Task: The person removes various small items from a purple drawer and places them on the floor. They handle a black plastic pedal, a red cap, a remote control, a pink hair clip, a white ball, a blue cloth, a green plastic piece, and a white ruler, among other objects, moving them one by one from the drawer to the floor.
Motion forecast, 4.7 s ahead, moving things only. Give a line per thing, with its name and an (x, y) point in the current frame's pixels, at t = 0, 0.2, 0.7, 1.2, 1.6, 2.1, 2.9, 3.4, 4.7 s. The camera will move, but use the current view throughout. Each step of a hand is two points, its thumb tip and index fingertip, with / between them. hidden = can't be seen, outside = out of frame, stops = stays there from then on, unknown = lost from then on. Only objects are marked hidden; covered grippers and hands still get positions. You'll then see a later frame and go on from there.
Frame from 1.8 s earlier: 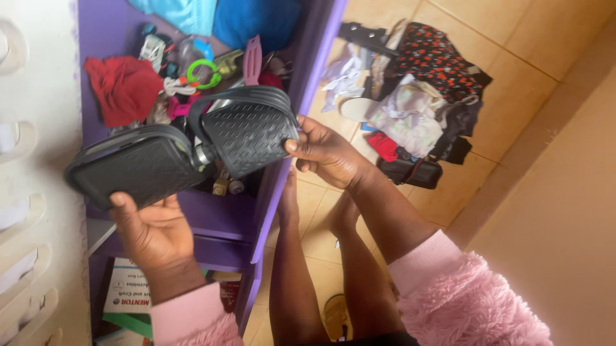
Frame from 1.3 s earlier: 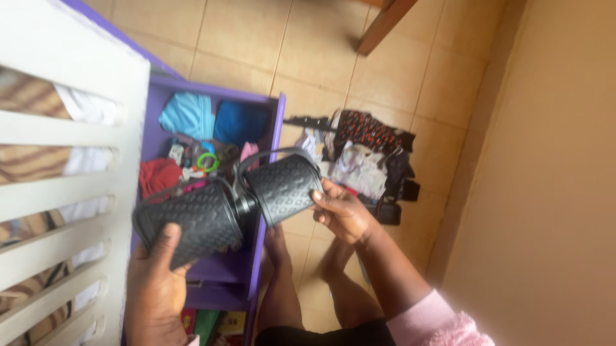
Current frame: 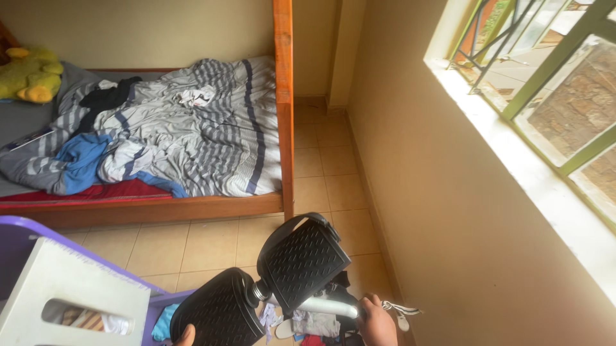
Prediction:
black foot-pedal spring exerciser: (260, 290) (260, 278) (278, 284) (295, 295) (310, 268) (327, 271) (321, 286) (308, 250) (311, 246)
left hand: (191, 304)/(193, 294) (205, 289)/(207, 282) (247, 283)/(248, 276) (263, 269)/(263, 262) (278, 265)/(278, 257) (308, 267)/(306, 254) (325, 272)/(309, 259) (325, 276)/(318, 264) (279, 315)/(283, 310)
right hand: (359, 316)/(359, 307) (355, 310)/(358, 300) (357, 284)/(354, 283) (355, 301)/(346, 282) (367, 266)/(361, 257) (371, 268)/(377, 255) (371, 273)/(381, 258) (369, 272)/(377, 264) (327, 283)/(320, 286)

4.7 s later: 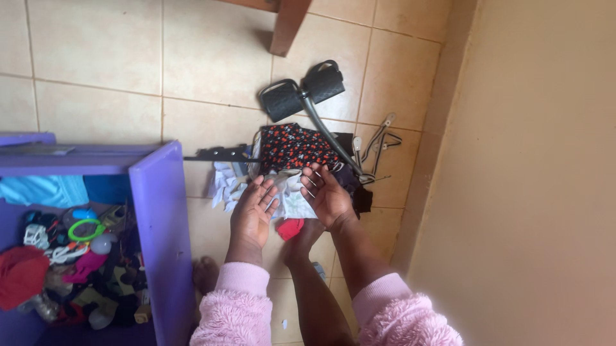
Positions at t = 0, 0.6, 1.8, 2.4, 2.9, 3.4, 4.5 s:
rolled red sock: hidden (89, 303) (87, 277) (56, 292) (142, 268) (237, 231) (323, 205)
left hand: (256, 186)/(261, 178) (111, 298)/(126, 295) (42, 298)/(62, 288) (6, 314)/(21, 298) (94, 286)/(103, 270) (219, 241)/(216, 230) (330, 209)/(322, 195)
right hand: (327, 169)/(316, 168) (165, 255)/(159, 264) (75, 280)/(73, 266) (31, 288)/(34, 283) (123, 265)/(127, 256) (239, 225)/(237, 220) (333, 205)/(338, 198)

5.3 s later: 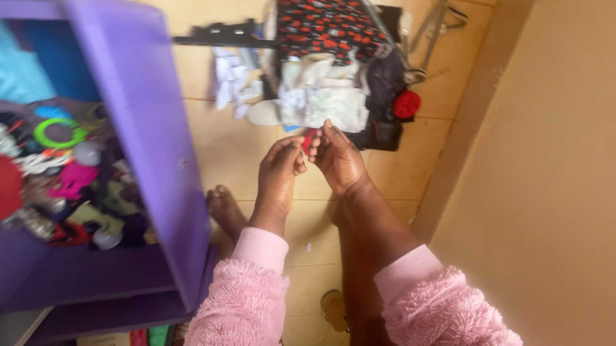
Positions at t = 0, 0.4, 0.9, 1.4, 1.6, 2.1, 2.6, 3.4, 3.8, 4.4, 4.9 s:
black metal bracket: hidden hidden (130, 150) (137, 161) (137, 162) (65, 194) (37, 225) (287, 134) (295, 72) outside (262, 9)
left hand: (297, 145)/(302, 142) (136, 216)/(139, 210) (106, 240)/(115, 232) (110, 227)/(123, 223) (99, 229)/(111, 223) (44, 249)/(43, 238) outside (205, 161)/(205, 130) (224, 81)/(209, 45) outside outside
right hand: (330, 122)/(322, 135) (117, 188)/(140, 205) (121, 194)/(133, 194) (120, 191)/(124, 166) (121, 197)/(129, 174) (50, 192)/(61, 180) (43, 219)/(48, 199) (371, 94)/(370, 78) (368, 60)/(374, 29) outside outside

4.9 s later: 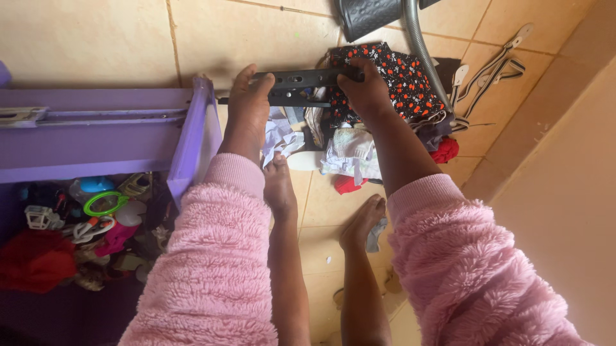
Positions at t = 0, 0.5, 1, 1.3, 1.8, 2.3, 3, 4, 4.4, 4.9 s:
black metal bracket: (303, 79) (297, 50) (297, 50) (297, 50) (297, 50) (297, 50) (297, 50) (297, 50) (297, 50) hidden
black computer mouse: (139, 203) (139, 203) (139, 203) (139, 203) (139, 203) (132, 194) (90, 249) (336, 212) (395, 197) (413, 177)
left hand: (272, 76)/(256, 65) (269, 124)/(267, 110) (273, 249)/(281, 234) (158, 302)/(169, 307) (123, 267)/(128, 257) (110, 221)/(102, 219) (28, 300)/(42, 286) (316, 229)/(315, 214) (393, 208)/(391, 188) (416, 180)/(412, 166)
right hand: (340, 78)/(351, 64) (343, 109)/(343, 102) (319, 231)/(307, 225) (196, 292)/(194, 297) (114, 251)/(124, 241) (122, 207)/(118, 180) (66, 256)/(69, 236) (361, 211)/(359, 200) (429, 195)/(431, 182) (444, 183)/(447, 173)

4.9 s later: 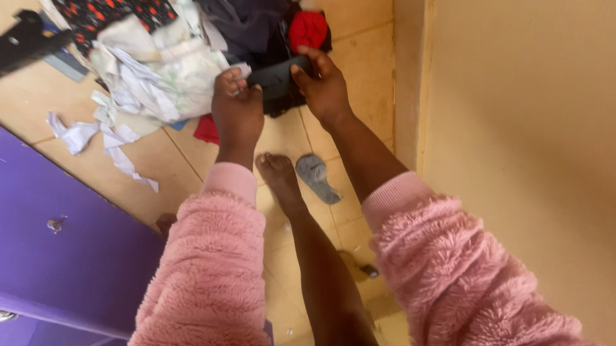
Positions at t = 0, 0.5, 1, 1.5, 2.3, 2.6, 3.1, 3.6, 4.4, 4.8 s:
black computer mouse: (279, 78) (280, 66) (300, 62) stops
pink bear-shaped plastic clip: (141, 269) (141, 269) (141, 269) (141, 269) (151, 282) (167, 268) (164, 274) (85, 328) (99, 138) (109, 107)
left hand: (258, 88)/(241, 72) (269, 83)/(249, 67) (182, 144)/(196, 137) outside (122, 337)/(135, 319) (127, 328)/(151, 307) (134, 330)/(151, 309) outside (33, 195)/(47, 181) (68, 148)/(89, 139)
right hand: (293, 70)/(298, 51) (297, 78)/(310, 58) (253, 106)/(248, 114) outside (72, 325)/(76, 311) (110, 303)/(97, 297) (115, 311)/(115, 307) outside (85, 124)/(74, 101) (96, 93)/(82, 67)

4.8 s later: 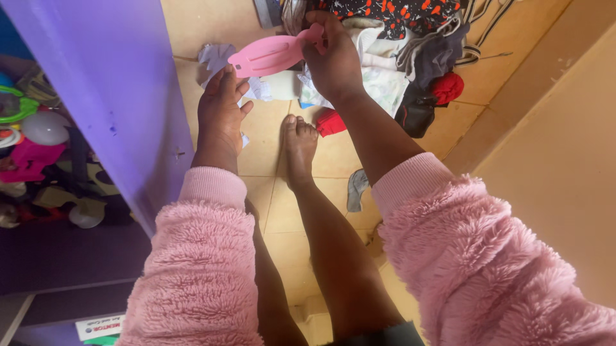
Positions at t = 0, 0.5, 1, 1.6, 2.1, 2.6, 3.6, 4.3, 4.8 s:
pink bear-shaped plastic clip: (275, 53) (276, 45) (263, 42) stops
small round white cap: (161, 211) (161, 211) (161, 211) (168, 210) (174, 210) (153, 203) (86, 205) (263, 35) (296, 0)
left hand: (232, 68)/(234, 66) (237, 73)/(231, 70) (154, 166)/(181, 175) (96, 252)/(109, 240) (142, 232)/(164, 219) (108, 247)/(126, 226) (8, 263)/(21, 234) (248, 51)/(232, 16) (305, 45)/(282, 10)
right hand: (305, 44)/(313, 16) (302, 46)/(313, 17) (188, 110)/(194, 129) (66, 256)/(79, 259) (144, 221)/(140, 214) (126, 232)/(122, 218) (46, 273)/(14, 223) (264, 37)/(261, 10) (307, 8)/outside

